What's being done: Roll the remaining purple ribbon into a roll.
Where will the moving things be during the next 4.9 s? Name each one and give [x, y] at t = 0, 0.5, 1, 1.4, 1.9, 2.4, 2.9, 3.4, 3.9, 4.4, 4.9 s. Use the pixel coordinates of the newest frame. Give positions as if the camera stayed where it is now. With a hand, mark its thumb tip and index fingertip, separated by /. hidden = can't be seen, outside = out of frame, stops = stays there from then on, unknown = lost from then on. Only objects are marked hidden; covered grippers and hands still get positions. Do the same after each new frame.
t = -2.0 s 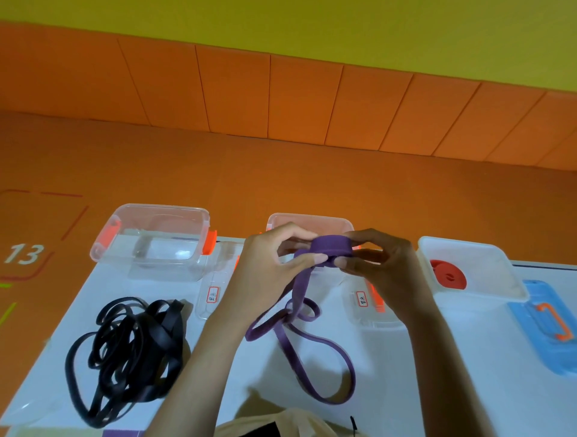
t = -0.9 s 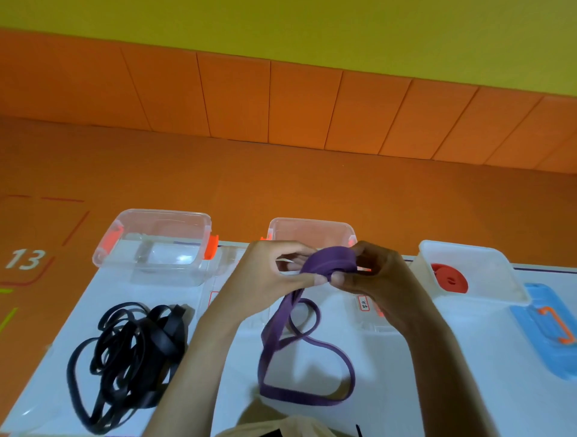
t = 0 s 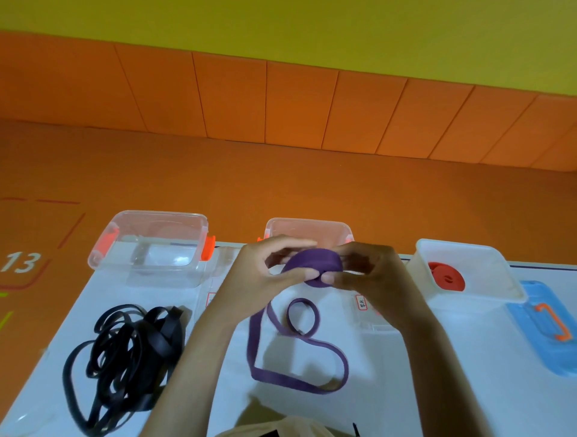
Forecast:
purple ribbon: [314, 267] [312, 266] [318, 254] [322, 251] [315, 263] [298, 267] [316, 267] [318, 262] [328, 228] [316, 258] [320, 271]
left hand: [314, 271]/[316, 243] [315, 277]/[313, 253] [316, 265]/[310, 232] [316, 269]/[305, 248] [312, 272]/[314, 248] [293, 279]/[299, 254] [310, 278]/[308, 256] [311, 273]/[312, 250] [317, 230]/[312, 204] [313, 259]/[307, 238] [316, 277]/[316, 255]
right hand: [324, 277]/[324, 259] [317, 281]/[323, 265] [330, 261]/[335, 241] [334, 260]/[340, 247] [324, 273]/[322, 252] [308, 276]/[307, 252] [324, 276]/[327, 252] [325, 264]/[330, 242] [347, 230]/[343, 216] [329, 265]/[326, 243] [325, 281]/[323, 260]

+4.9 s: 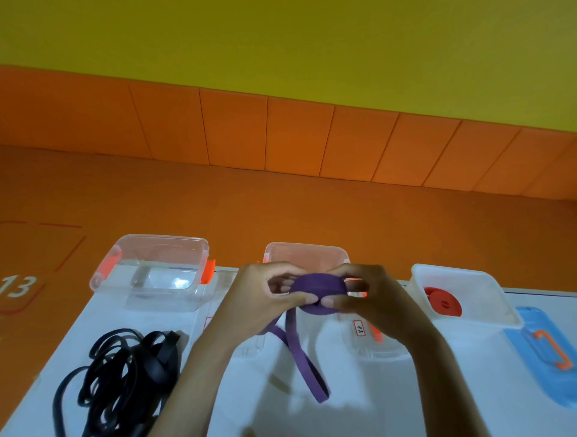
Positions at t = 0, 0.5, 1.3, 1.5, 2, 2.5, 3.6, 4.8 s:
purple ribbon: [318, 292] [321, 291] [327, 283] [318, 291] [315, 290] [317, 285] [323, 286] [324, 290]
left hand: [314, 298]/[314, 277] [316, 300]/[315, 274] [315, 293]/[314, 270] [310, 301]/[310, 281] [306, 299]/[308, 281] [305, 292]/[300, 266] [311, 293]/[307, 271] [312, 291]/[307, 265]
right hand: [322, 302]/[320, 282] [317, 296]/[322, 281] [338, 289]/[336, 272] [327, 299]/[325, 267] [330, 296]/[329, 275] [325, 290]/[328, 265] [337, 282]/[329, 267] [336, 293]/[339, 277]

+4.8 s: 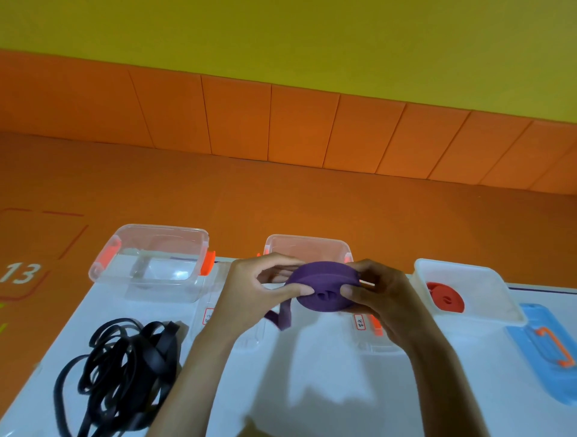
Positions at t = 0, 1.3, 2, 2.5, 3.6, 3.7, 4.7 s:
purple ribbon: [324, 286] [329, 292] [326, 295] [324, 293] [335, 282] [339, 280] [338, 304]
left hand: [312, 287]/[307, 259] [320, 289]/[317, 267] [317, 287]/[321, 271] [309, 297]/[302, 271] [255, 288]/[255, 279] [267, 296]/[267, 284] [316, 311]/[302, 298]
right hand: [336, 289]/[340, 272] [335, 293]/[341, 274] [337, 294]/[340, 277] [333, 284]/[336, 266] [351, 277]/[351, 263] [356, 276]/[356, 261] [355, 298]/[358, 282]

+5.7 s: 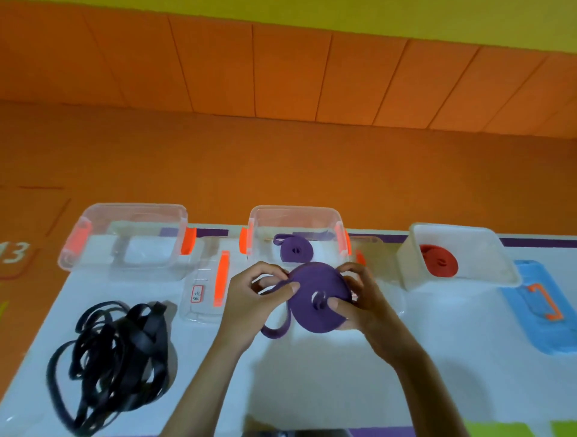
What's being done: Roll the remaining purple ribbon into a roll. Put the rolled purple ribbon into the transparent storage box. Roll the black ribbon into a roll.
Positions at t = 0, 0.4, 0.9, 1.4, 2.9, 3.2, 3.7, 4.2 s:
purple ribbon: [317, 297] [330, 275] [314, 254] [305, 240] [295, 247] stops
black ribbon: [112, 362] [112, 362] [112, 362] [112, 362] [112, 362] [112, 362] [129, 359] [134, 361]
left hand: [295, 286]/[286, 281] [309, 272]/[304, 257] [298, 242]/[293, 237] [289, 230]/[281, 228] [276, 255]/[276, 252] [228, 293]/[232, 289] [116, 342]/[115, 335] [63, 362]/[59, 346]
right hand: [326, 300]/[336, 271] [336, 269]/[348, 256] [323, 242]/[329, 232] [314, 237]/[319, 230] [314, 252]/[309, 246] [281, 280]/[275, 270] [178, 353]/[184, 342] [161, 353]/[159, 350]

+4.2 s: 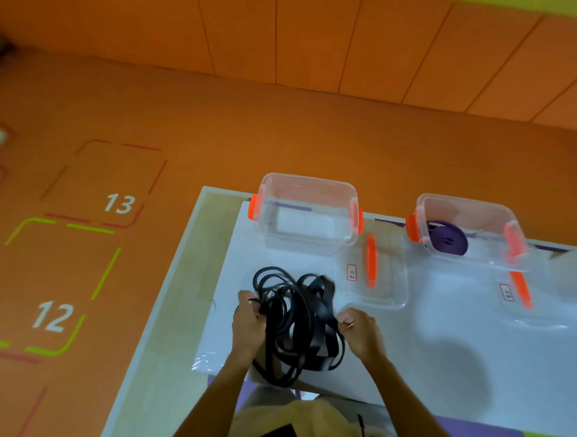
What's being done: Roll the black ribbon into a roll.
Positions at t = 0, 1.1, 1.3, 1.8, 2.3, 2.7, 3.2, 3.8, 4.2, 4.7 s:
black ribbon: [298, 324] [295, 318] [298, 317] [305, 303] [307, 304] [312, 320] [309, 317] [306, 316] [305, 325] [304, 322]
left hand: [258, 316]/[257, 302] [270, 256]/[262, 246] [256, 251]/[263, 241] [270, 287]/[272, 291] [271, 279]/[283, 261] [300, 327]/[299, 269] [293, 264]/[295, 272] [281, 273]/[284, 266] [293, 288]/[282, 265] [268, 254]/[267, 249]
right hand: [342, 324]/[339, 321] [288, 305]/[279, 282] [293, 289]/[297, 295] [317, 257]/[314, 260] [366, 243]/[358, 242] [337, 280]/[336, 280] [317, 311]/[325, 306] [340, 267]/[341, 263] [341, 257]/[341, 249] [350, 251]/[350, 238]

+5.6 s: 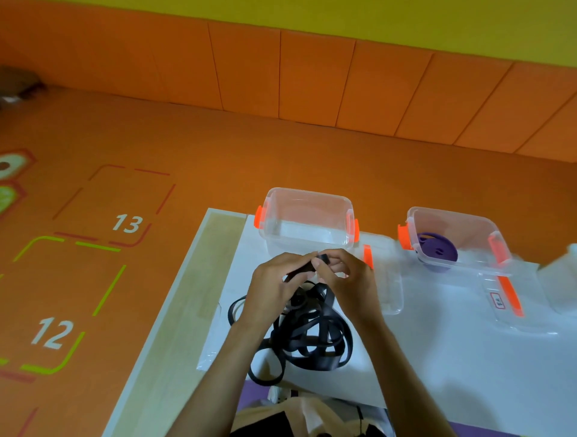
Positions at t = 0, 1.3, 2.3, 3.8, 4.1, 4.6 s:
left hand: [309, 275]/[316, 254] [316, 271]/[308, 263] [311, 265]/[308, 260] [315, 272]/[313, 264] [312, 281]/[306, 268] [310, 275]/[308, 266]
right hand: [313, 261]/[319, 255] [317, 260]/[314, 268] [320, 268]/[317, 261] [319, 277]/[327, 269] [318, 273]/[325, 267] [313, 275]/[316, 267]

